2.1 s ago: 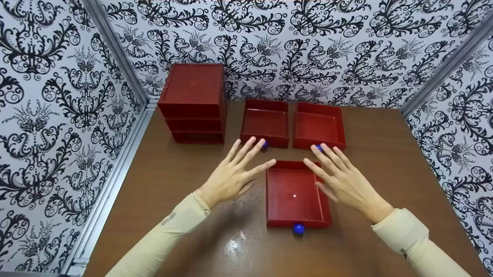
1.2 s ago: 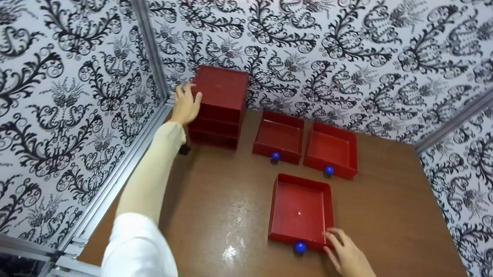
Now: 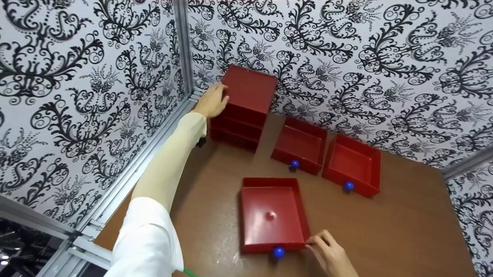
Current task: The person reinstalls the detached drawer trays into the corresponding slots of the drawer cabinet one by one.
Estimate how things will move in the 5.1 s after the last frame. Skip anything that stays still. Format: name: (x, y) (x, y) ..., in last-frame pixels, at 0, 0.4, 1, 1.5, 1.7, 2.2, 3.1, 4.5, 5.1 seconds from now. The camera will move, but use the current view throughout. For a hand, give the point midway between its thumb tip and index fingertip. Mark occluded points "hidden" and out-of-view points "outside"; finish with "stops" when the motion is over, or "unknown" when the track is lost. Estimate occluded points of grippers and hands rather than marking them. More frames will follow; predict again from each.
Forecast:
red drawer tray with blue knob: (273, 215) (244, 193) (236, 184) (235, 179) (236, 176) (235, 169) (230, 154) (234, 145) (236, 138)
right hand: (307, 246) (280, 215) (271, 202) (268, 195) (267, 192) (260, 186) (247, 170) (250, 163) (251, 155)

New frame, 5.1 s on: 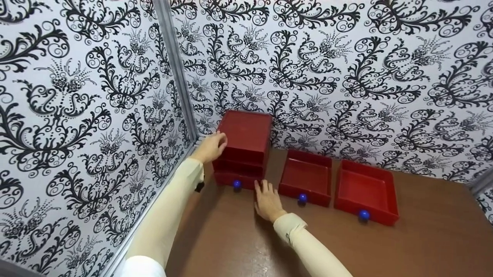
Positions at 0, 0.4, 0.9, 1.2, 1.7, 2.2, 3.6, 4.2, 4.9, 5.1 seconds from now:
red drawer tray with blue knob: (307, 177) (307, 177) (307, 177) (307, 177) (305, 176) (305, 177) (307, 193) (279, 222) (251, 217) (249, 212)
right hand: (257, 194) (268, 193) (318, 192) (327, 196) (327, 198) (328, 197) (338, 221) (321, 245) (291, 230) (290, 226)

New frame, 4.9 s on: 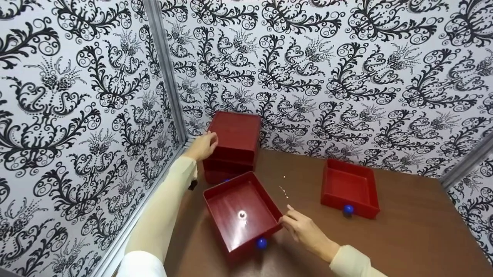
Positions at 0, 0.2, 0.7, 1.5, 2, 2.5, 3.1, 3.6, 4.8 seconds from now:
red drawer tray with blue knob: (243, 213) (241, 208) (236, 203) (226, 192) (224, 185) (223, 180) (225, 175) (226, 173) (228, 168)
right hand: (282, 225) (280, 221) (272, 218) (253, 214) (246, 203) (244, 193) (250, 184) (250, 180) (253, 184)

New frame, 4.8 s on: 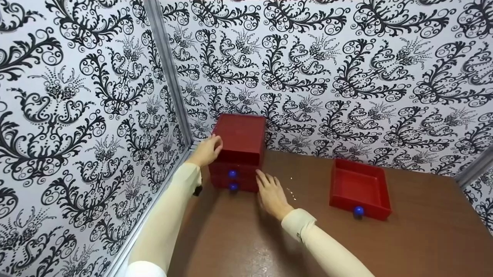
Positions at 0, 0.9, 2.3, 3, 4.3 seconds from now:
red drawer tray with blue knob: (360, 189) (360, 189) (360, 189) (360, 193) (255, 218)
right hand: (260, 187) (341, 195) (384, 209) (384, 215) (293, 234)

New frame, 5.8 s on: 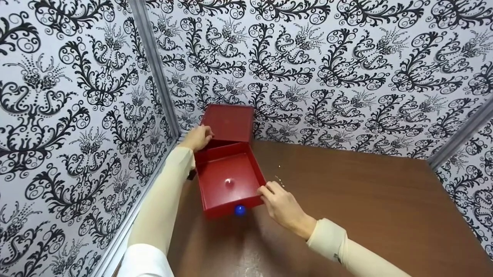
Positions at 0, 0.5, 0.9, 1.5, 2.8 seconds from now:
red drawer tray with blue knob: (230, 179) (227, 176) (221, 169) (220, 166) (223, 148)
right hand: (260, 198) (254, 191) (243, 183) (239, 180) (244, 154)

